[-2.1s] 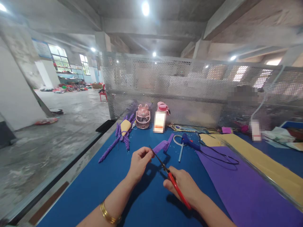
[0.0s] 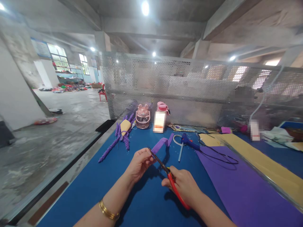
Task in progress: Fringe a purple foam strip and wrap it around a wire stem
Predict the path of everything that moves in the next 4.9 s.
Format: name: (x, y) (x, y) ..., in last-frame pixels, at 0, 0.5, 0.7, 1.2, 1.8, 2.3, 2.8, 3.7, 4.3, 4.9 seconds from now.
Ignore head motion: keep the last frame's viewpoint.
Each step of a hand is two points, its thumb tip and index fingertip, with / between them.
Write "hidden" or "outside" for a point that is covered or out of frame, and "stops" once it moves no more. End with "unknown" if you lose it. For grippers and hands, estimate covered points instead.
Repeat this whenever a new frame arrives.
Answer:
left hand: (153, 152)/(150, 157) (154, 151)/(151, 156) (153, 151)/(151, 155) (154, 154)/(152, 158) (155, 154)/(152, 159) (155, 154)/(153, 157) (153, 152)/(151, 154) (149, 149)/(150, 153) (149, 148)/(151, 153) (152, 151)/(152, 154)

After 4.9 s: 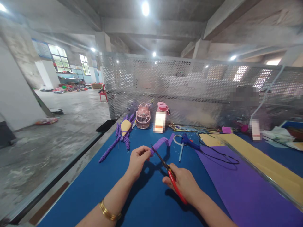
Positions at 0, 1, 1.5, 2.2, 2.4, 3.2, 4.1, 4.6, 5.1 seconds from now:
purple foam strip: (161, 141) (161, 145) (154, 138) (159, 141) (159, 141) (165, 146) (150, 147) (152, 148) (154, 146)
left hand: (152, 151)/(152, 154) (152, 150)/(153, 156) (139, 145)/(141, 151) (145, 147)/(146, 153) (147, 148)/(148, 153) (158, 155)/(159, 156) (155, 152)/(155, 148) (148, 145)/(148, 143) (145, 143)/(146, 140)
right hand: (164, 177)/(170, 177) (163, 177)/(170, 177) (161, 181)/(168, 177) (167, 174)/(171, 172) (168, 172)/(169, 168) (162, 147)/(161, 156) (159, 159)/(161, 164) (166, 154)/(165, 158) (174, 150)/(173, 155)

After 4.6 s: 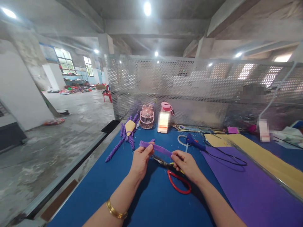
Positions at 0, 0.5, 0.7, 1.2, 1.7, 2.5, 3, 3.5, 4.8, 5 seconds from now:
purple foam strip: (157, 148) (159, 146) (160, 145) (161, 144) (161, 146) (154, 142) (161, 141) stops
left hand: (153, 145)/(153, 143) (151, 143)/(151, 141) (148, 142)/(149, 140) (150, 144)/(148, 139) (149, 146)/(147, 142) (145, 140)/(146, 138) (142, 138)/(144, 137) (140, 137)/(142, 137) (134, 136)/(138, 136) (134, 136)/(138, 136)
right hand: (171, 155)/(170, 159) (180, 151)/(178, 155) (182, 150)/(181, 153) (185, 148)/(185, 152) (187, 148)/(186, 152) (194, 145)/(193, 147) (202, 143)/(201, 145) (205, 142)/(204, 145) (205, 144)/(204, 147) (205, 145)/(203, 148)

